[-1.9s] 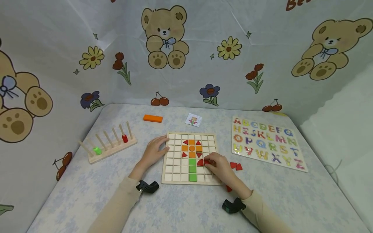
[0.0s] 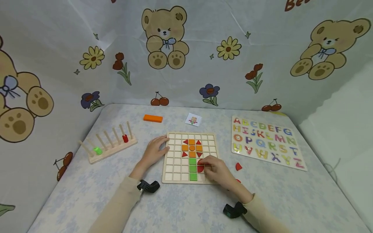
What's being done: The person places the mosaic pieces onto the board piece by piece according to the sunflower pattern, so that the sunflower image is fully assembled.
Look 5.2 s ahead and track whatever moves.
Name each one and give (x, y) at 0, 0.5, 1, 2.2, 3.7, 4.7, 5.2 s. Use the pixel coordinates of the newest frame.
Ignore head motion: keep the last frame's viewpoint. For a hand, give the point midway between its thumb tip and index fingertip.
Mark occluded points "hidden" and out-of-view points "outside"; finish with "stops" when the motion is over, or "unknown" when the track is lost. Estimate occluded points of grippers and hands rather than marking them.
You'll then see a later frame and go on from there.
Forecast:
red quarter-circle mosaic piece: (238, 166) (239, 167) (218, 159) (178, 161) stops
red quarter-circle mosaic piece: (238, 181) (238, 181) (238, 181) hidden (190, 160) (185, 162) (185, 162)
right hand: (205, 167) (240, 168) (220, 160) (202, 166) (186, 161) (223, 180) (228, 187)

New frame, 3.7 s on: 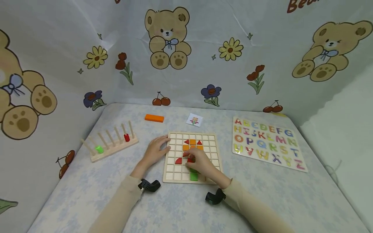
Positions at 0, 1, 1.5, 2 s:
right hand: (187, 160) (224, 180) (229, 187) (229, 192)

